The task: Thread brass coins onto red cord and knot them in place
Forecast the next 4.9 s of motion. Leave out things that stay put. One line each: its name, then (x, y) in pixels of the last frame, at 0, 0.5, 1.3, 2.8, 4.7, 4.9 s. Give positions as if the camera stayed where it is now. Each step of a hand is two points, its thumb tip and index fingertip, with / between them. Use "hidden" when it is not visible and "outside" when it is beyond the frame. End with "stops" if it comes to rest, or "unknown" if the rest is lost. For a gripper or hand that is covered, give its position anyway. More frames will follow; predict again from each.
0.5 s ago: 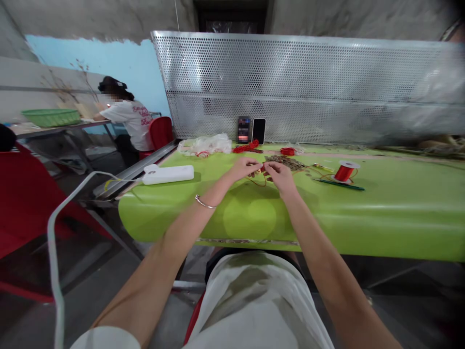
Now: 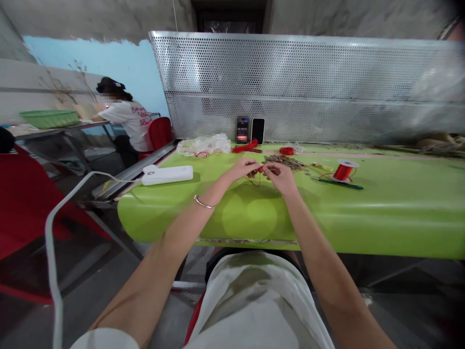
left hand: (262, 165)/(261, 172) (264, 168)/(265, 166) (263, 170)/(264, 168) (260, 169)/(262, 169) (266, 165)/(265, 166) (263, 161)/(264, 162)

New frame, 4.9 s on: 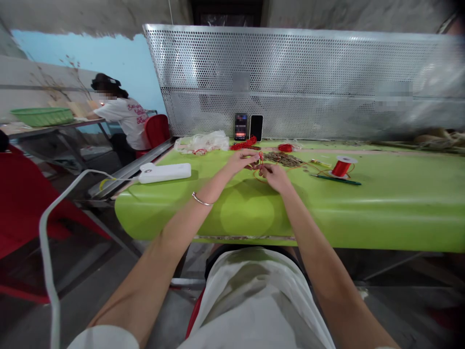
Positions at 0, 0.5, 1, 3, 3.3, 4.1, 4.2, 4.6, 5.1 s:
red cord with knotted brass coins: (260, 163) (258, 163) (255, 161) (240, 161) (241, 164) (242, 167) stops
left hand: (262, 158)/(262, 159) (259, 156)/(259, 157) (253, 150)/(253, 153) (235, 146)/(234, 149) stops
right hand: (260, 167)/(255, 171) (260, 163)/(261, 158) (266, 158)/(265, 162) (262, 172)/(258, 171) (262, 177)/(260, 178) (267, 175)/(267, 177) (263, 179)/(263, 181) (265, 172)/(265, 175) (268, 174)/(267, 176)

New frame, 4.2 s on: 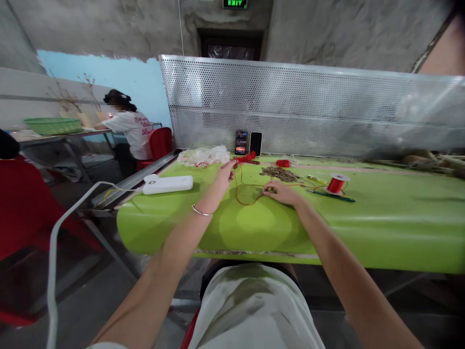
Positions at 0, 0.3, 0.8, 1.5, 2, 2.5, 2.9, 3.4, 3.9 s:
left hand: (237, 162)/(236, 164) (237, 162)/(236, 164) (238, 162)/(236, 164) (235, 161)/(235, 164) (241, 163)/(242, 165) (244, 164)/(245, 166) (245, 165)/(246, 167) (245, 167)/(246, 168) (248, 169)/(250, 170)
right hand: (263, 193)/(262, 195) (264, 187)/(265, 189) (268, 188)/(267, 191) (275, 183)/(271, 183) (269, 177)/(266, 171) (257, 177)/(254, 168) (256, 179)/(253, 178) (253, 181)/(248, 174) (253, 181)/(249, 173)

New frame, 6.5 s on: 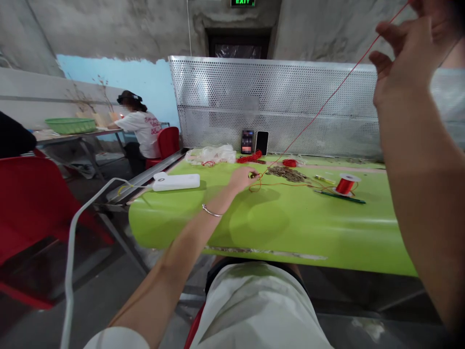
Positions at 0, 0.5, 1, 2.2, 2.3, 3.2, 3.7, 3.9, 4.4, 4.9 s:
left hand: (259, 177)/(258, 177) (259, 183)/(258, 183) (263, 177)/(262, 180) (259, 168)/(260, 170) (259, 168)/(260, 170) (258, 166)/(257, 170) (263, 174)/(264, 177) stops

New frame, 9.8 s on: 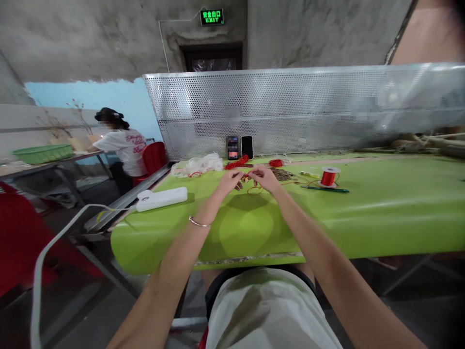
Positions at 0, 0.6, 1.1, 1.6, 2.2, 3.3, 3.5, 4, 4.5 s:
right hand: (246, 174)/(248, 175) (247, 173)/(248, 173) (248, 172)/(249, 171) (248, 173)/(248, 172) (248, 173)/(249, 171) (246, 181)/(245, 181) (246, 181)/(245, 182) (254, 174)/(257, 174) (256, 173)/(262, 173)

